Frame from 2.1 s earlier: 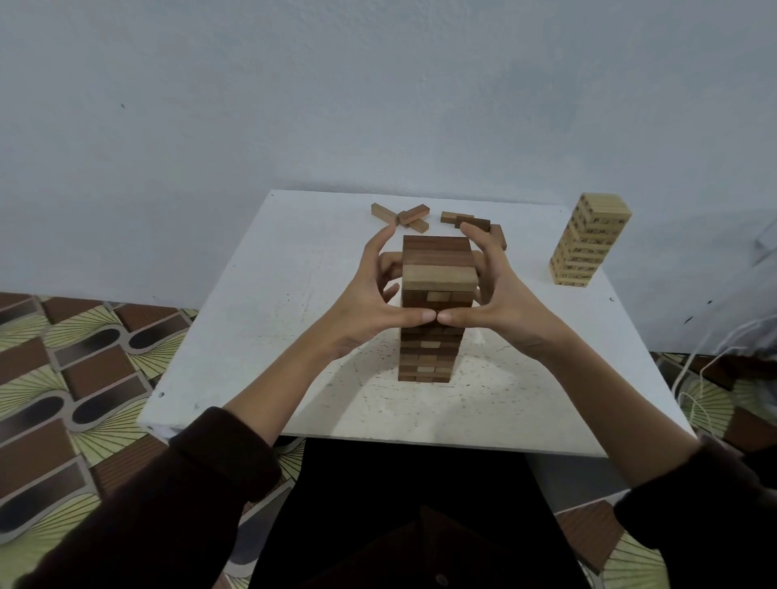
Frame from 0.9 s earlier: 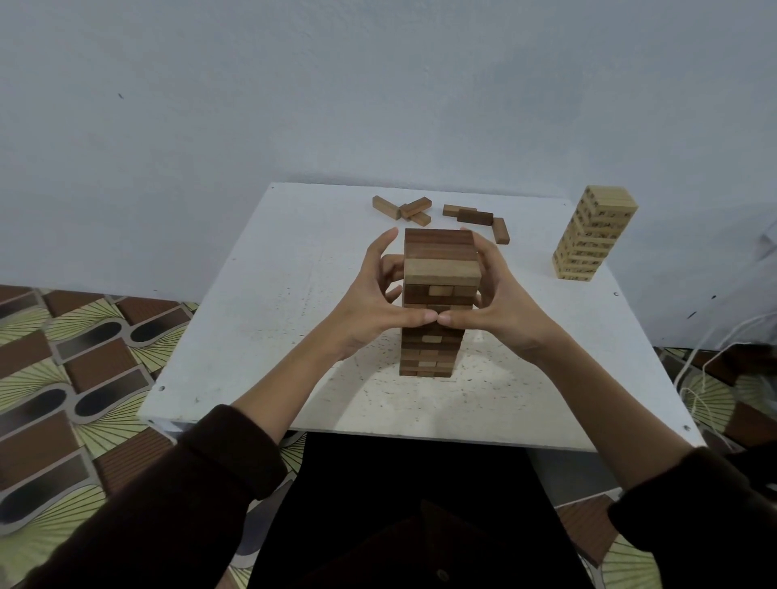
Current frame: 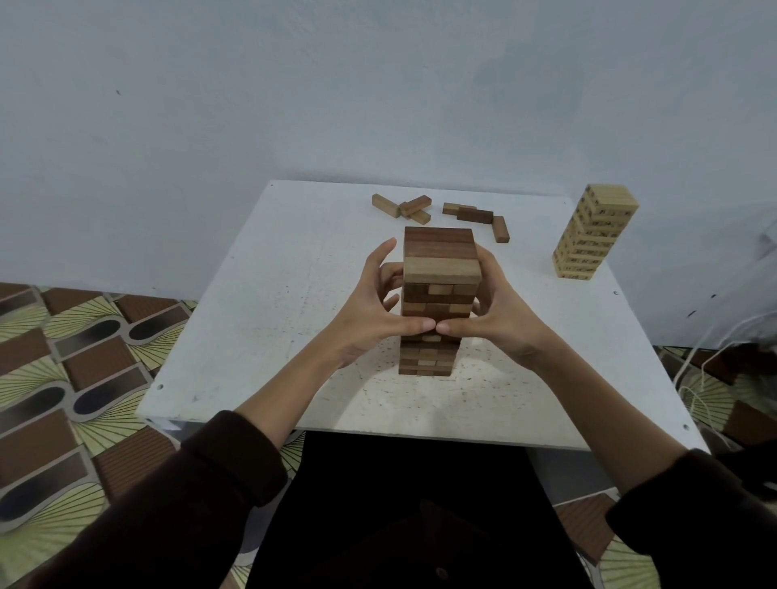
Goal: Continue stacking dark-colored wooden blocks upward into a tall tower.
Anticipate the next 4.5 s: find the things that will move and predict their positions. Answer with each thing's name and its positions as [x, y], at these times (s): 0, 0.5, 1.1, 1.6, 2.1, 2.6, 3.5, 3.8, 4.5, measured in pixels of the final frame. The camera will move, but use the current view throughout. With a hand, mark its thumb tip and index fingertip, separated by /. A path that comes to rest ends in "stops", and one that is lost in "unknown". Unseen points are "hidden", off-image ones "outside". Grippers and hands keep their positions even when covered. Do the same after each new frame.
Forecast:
left hand: [435, 326]/[398, 247] [433, 331]/[397, 247] [429, 335]/[397, 255] [431, 338]/[399, 258] [428, 342]/[397, 263] [429, 347]/[398, 264] [431, 347]/[397, 266] [429, 344]/[394, 263] [431, 340]/[395, 261]
right hand: [432, 329]/[449, 246] [433, 327]/[451, 245] [432, 335]/[447, 259] [432, 339]/[447, 263] [428, 342]/[447, 265] [426, 348]/[444, 271] [429, 350]/[443, 272] [432, 349]/[447, 269] [429, 342]/[446, 267]

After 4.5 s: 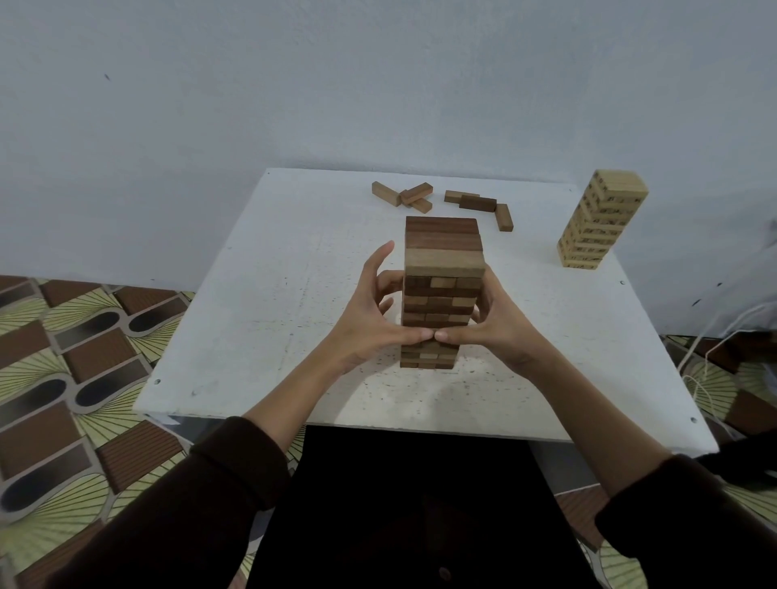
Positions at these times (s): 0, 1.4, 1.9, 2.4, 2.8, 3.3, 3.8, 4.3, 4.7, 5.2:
left hand: [433, 333]/[395, 251] [426, 352]/[397, 269] [428, 357]/[397, 273] [430, 363]/[404, 278] [429, 363]/[404, 278] [428, 362]/[403, 279] [427, 369]/[404, 282] [426, 374]/[410, 283] [425, 371]/[407, 283] [401, 377]/[395, 287]
right hand: [431, 335]/[448, 257] [429, 353]/[441, 280] [425, 357]/[442, 284] [429, 360]/[442, 289] [427, 364]/[440, 291] [430, 364]/[442, 291] [428, 367]/[442, 292] [432, 373]/[440, 293] [430, 370]/[437, 292] [449, 375]/[448, 290]

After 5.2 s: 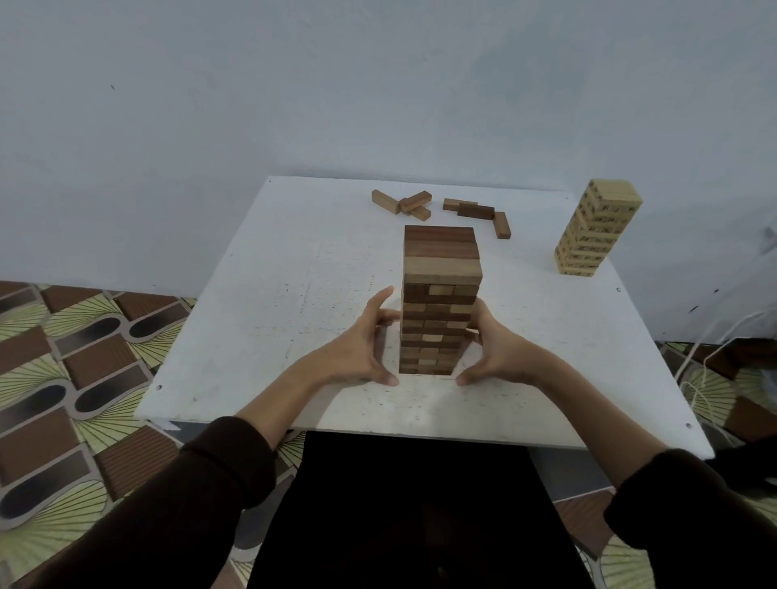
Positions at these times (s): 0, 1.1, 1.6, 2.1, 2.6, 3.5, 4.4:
set of three brown wooden blocks: [404, 204] [399, 194] [400, 199] [409, 212] [414, 220] [416, 231] [448, 133]
left hand: [400, 383]/[395, 294] [386, 223]/[393, 195] [394, 223]/[396, 216] [420, 236]/[410, 222] [414, 251]/[397, 193] [414, 264]/[408, 212] [442, 172]/[436, 71]
right hand: [448, 381]/[447, 298] [433, 210]/[405, 196] [412, 221]/[409, 225] [422, 217]/[419, 217] [413, 251]/[413, 212] [416, 261]/[419, 216] [450, 172]/[451, 86]

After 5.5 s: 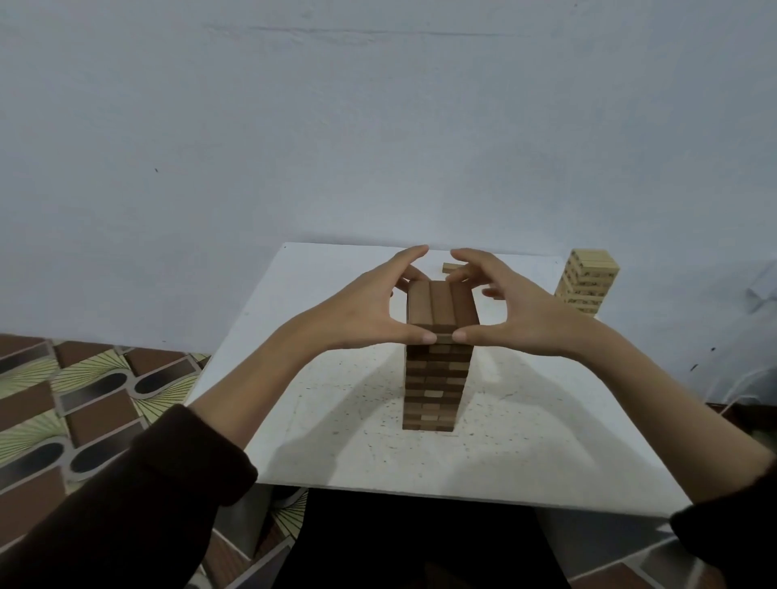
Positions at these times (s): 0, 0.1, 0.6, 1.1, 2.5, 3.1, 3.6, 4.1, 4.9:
left hand: [437, 336]/[429, 246] [436, 335]/[428, 246] [443, 334]/[430, 245] [441, 336]/[426, 243] [412, 269]/[416, 283] [440, 340]/[408, 255] [441, 339]/[406, 254] [396, 260]/[403, 270] [363, 265]/[386, 269]
right hand: [445, 333]/[445, 252] [447, 334]/[447, 253] [443, 337]/[445, 254] [439, 340]/[441, 257] [479, 278]/[436, 283] [441, 343]/[457, 258] [439, 340]/[459, 259] [495, 261]/[466, 264] [517, 267]/[492, 262]

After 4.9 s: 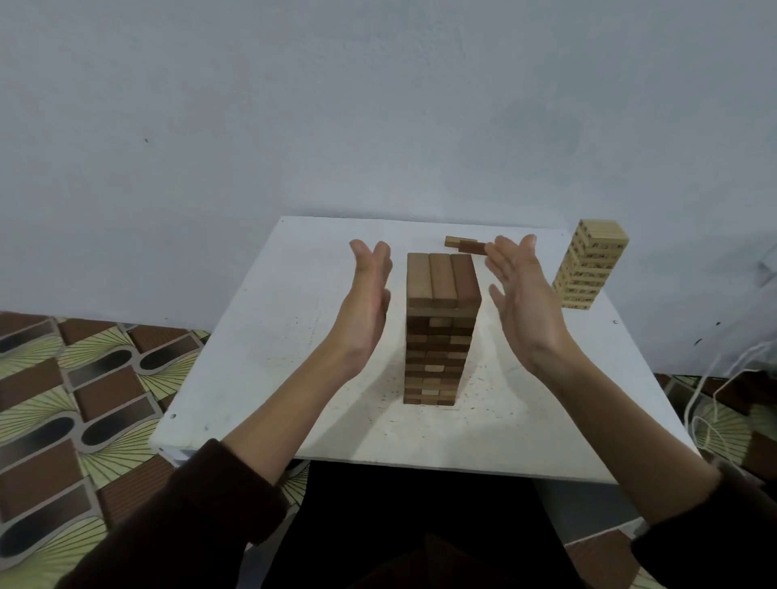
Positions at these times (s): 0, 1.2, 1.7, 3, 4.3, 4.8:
set of three tan and dark wooden blocks: [470, 247] [422, 245] [421, 256] [426, 270] [426, 275] [436, 201]
left hand: [361, 237]/[386, 243] [421, 264]/[430, 246] [425, 264]/[418, 253] [427, 303]/[418, 249] [418, 299]/[409, 252] [421, 231]/[403, 164]
right hand: [522, 238]/[497, 235] [429, 263]/[417, 259] [434, 273]/[422, 273] [425, 296]/[433, 258] [432, 299]/[431, 260] [443, 231]/[445, 178]

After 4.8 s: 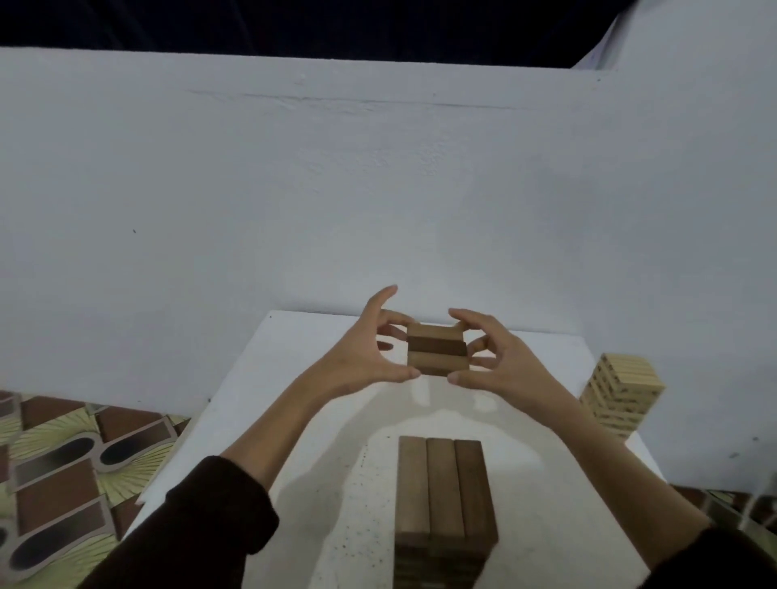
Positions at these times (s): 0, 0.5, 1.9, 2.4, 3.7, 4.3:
set of three tan and dark wooden blocks: [437, 347] [454, 422] [452, 480] stops
left hand: [419, 372]/[399, 289] [428, 462]/[401, 327] [448, 544]/[417, 379] [462, 513]/[409, 381] [375, 471]/[448, 432] [384, 474]/[427, 422]
right hand: [445, 376]/[447, 313] [468, 483]/[460, 363] [449, 544]/[450, 402] [456, 496]/[469, 393] [523, 480]/[425, 449] [507, 480]/[429, 453]

